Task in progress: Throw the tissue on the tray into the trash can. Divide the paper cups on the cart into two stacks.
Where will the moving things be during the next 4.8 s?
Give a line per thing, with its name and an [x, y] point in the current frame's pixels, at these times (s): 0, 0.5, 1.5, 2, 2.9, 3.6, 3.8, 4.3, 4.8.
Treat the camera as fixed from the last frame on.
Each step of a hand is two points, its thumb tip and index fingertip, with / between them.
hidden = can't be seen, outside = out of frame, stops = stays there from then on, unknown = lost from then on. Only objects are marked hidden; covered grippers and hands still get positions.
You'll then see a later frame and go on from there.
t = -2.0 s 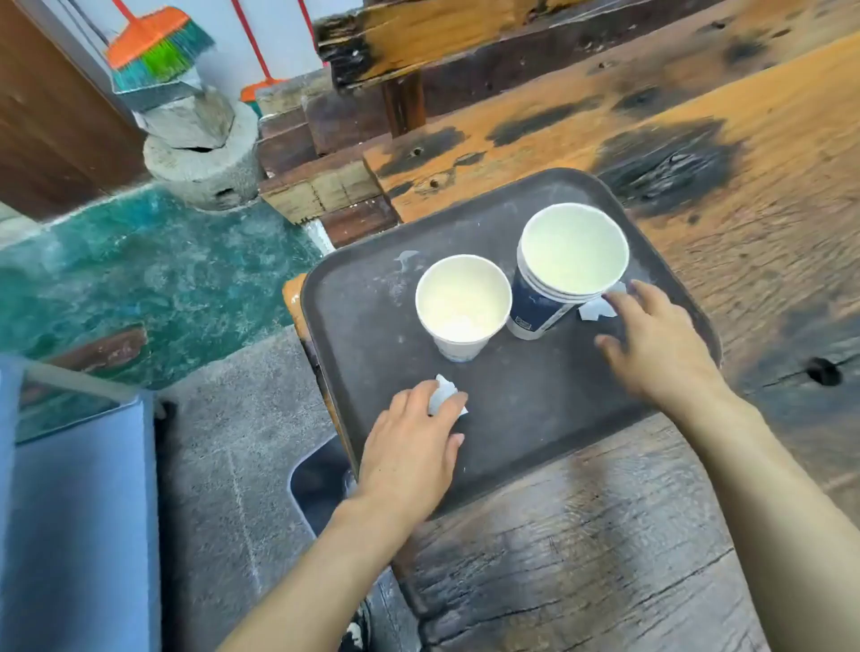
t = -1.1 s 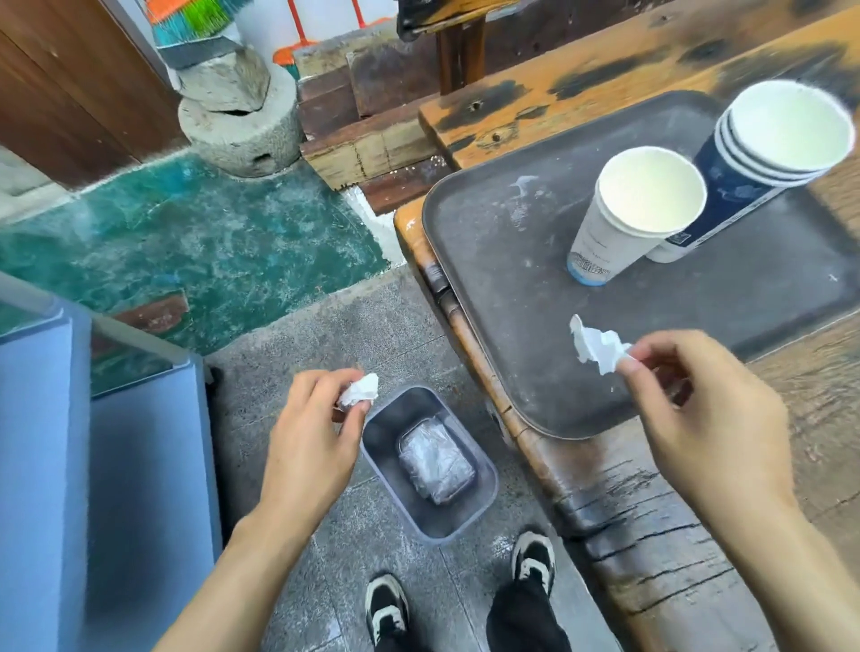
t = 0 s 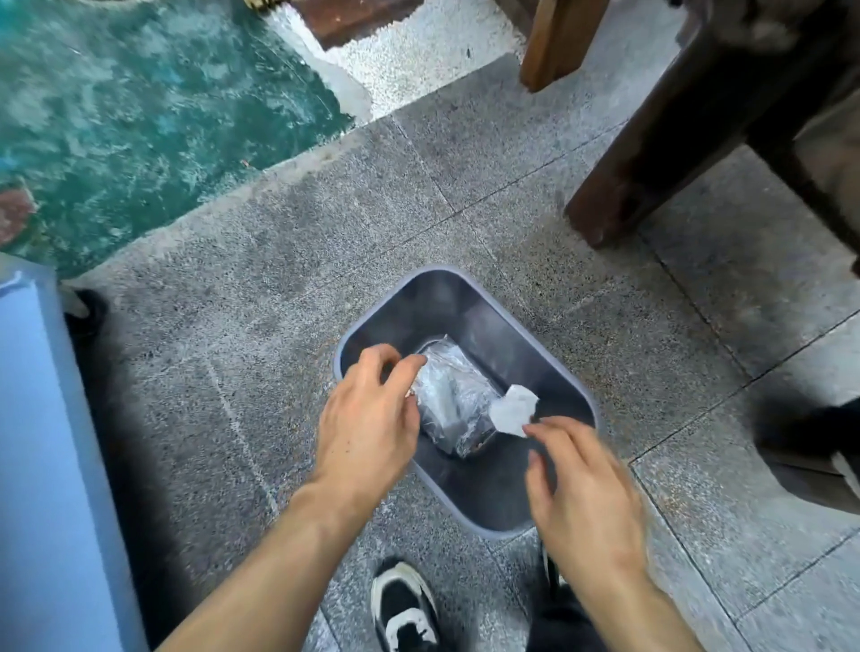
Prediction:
left hand: [406, 404]/[415, 364] [413, 373]/[414, 360] unknown
right hand: [534, 466]/[529, 437] [553, 473]/[543, 442] unknown

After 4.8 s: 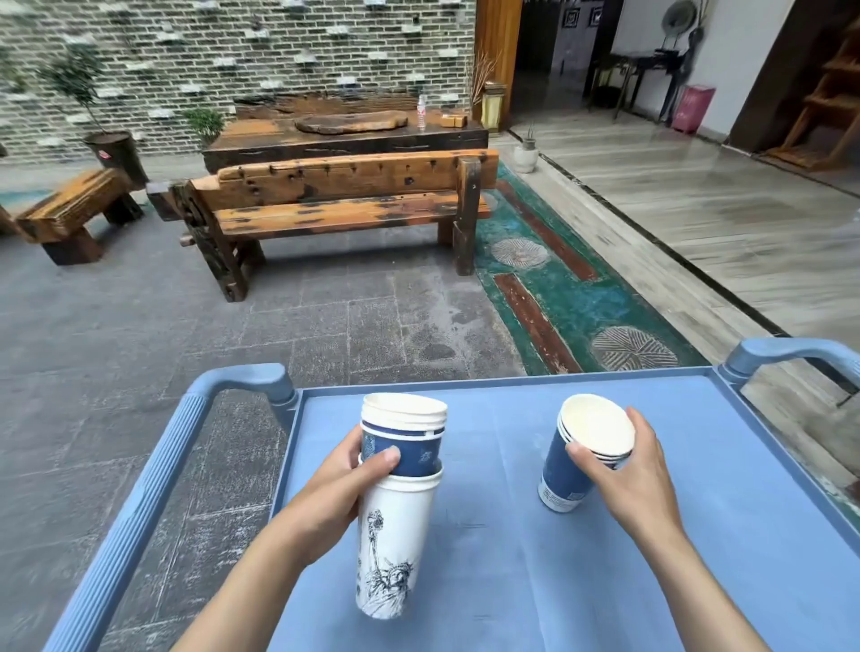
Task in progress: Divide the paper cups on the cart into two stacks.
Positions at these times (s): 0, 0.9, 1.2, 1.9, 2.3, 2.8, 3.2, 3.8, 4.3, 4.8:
stack of three blue paper cups: [579, 456] [572, 470] [572, 470] [572, 470] [572, 470] [572, 470] [572, 470] [572, 470] [572, 470] [580, 480]
single white printed paper cup: [403, 410] [426, 445] [404, 436] [392, 468] [457, 400] [438, 482] [442, 499] [442, 499] [442, 499] [449, 509]
pair of blue patterned paper cups: [402, 449] [425, 488] [400, 489] [386, 517] [351, 502] [301, 477] [361, 473] [646, 364] [611, 428] [590, 436]
stack of white printed paper cups: [394, 540] [394, 588] [369, 582] [368, 604] [349, 591] [321, 553] [351, 551] [342, 437] [440, 437] [439, 463]
left hand: [403, 455]/[407, 427] [421, 534]/[416, 463] [385, 538]/[383, 469] [384, 564]/[360, 452] [360, 557]/[322, 457] [317, 531]/[258, 437] [370, 544]/[328, 425] [327, 435]/[278, 369] [471, 451]/[424, 375] [467, 496]/[425, 419]
right hand: [570, 447]/[624, 409] [421, 473]/[424, 394] [390, 468]/[401, 386] [371, 513]/[383, 418] [469, 388]/[500, 337] [415, 501]/[445, 426] [341, 510]/[365, 392] [679, 348]/[731, 294] [594, 432]/[637, 374] [568, 466]/[615, 394]

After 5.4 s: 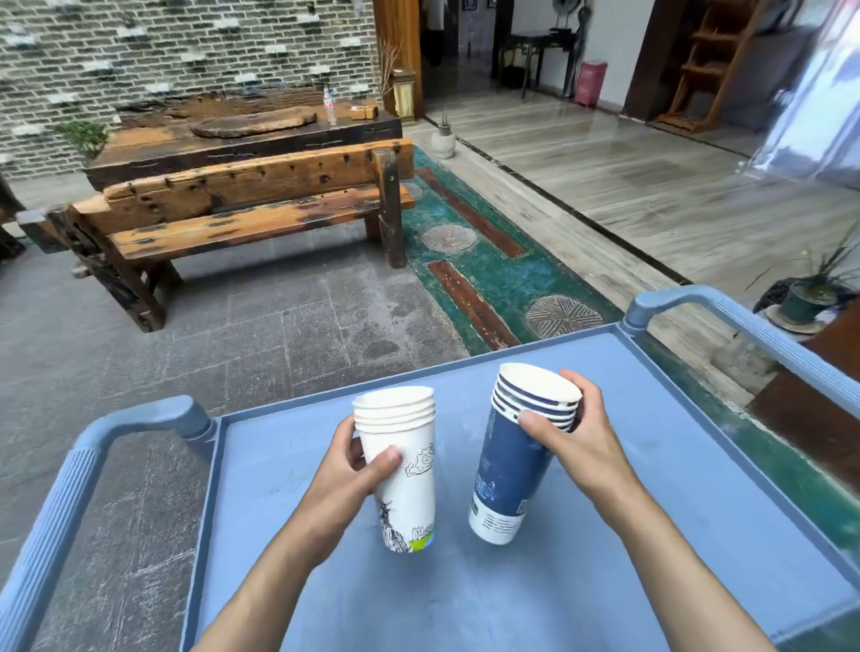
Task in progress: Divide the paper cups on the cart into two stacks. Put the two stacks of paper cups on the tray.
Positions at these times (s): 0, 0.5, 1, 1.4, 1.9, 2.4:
stack of three blue paper cups: [512, 470] outside hidden hidden hidden hidden
single white printed paper cup: [404, 495] [486, 561] outside hidden hidden hidden
pair of blue patterned paper cups: [535, 393] [750, 587] hidden hidden hidden hidden
stack of white printed paper cups: [396, 423] [511, 487] hidden hidden hidden hidden
left hand: [401, 454]/[385, 416] [498, 554]/[503, 457] unknown
right hand: [522, 416]/[556, 368] [702, 630]/[826, 549] unknown

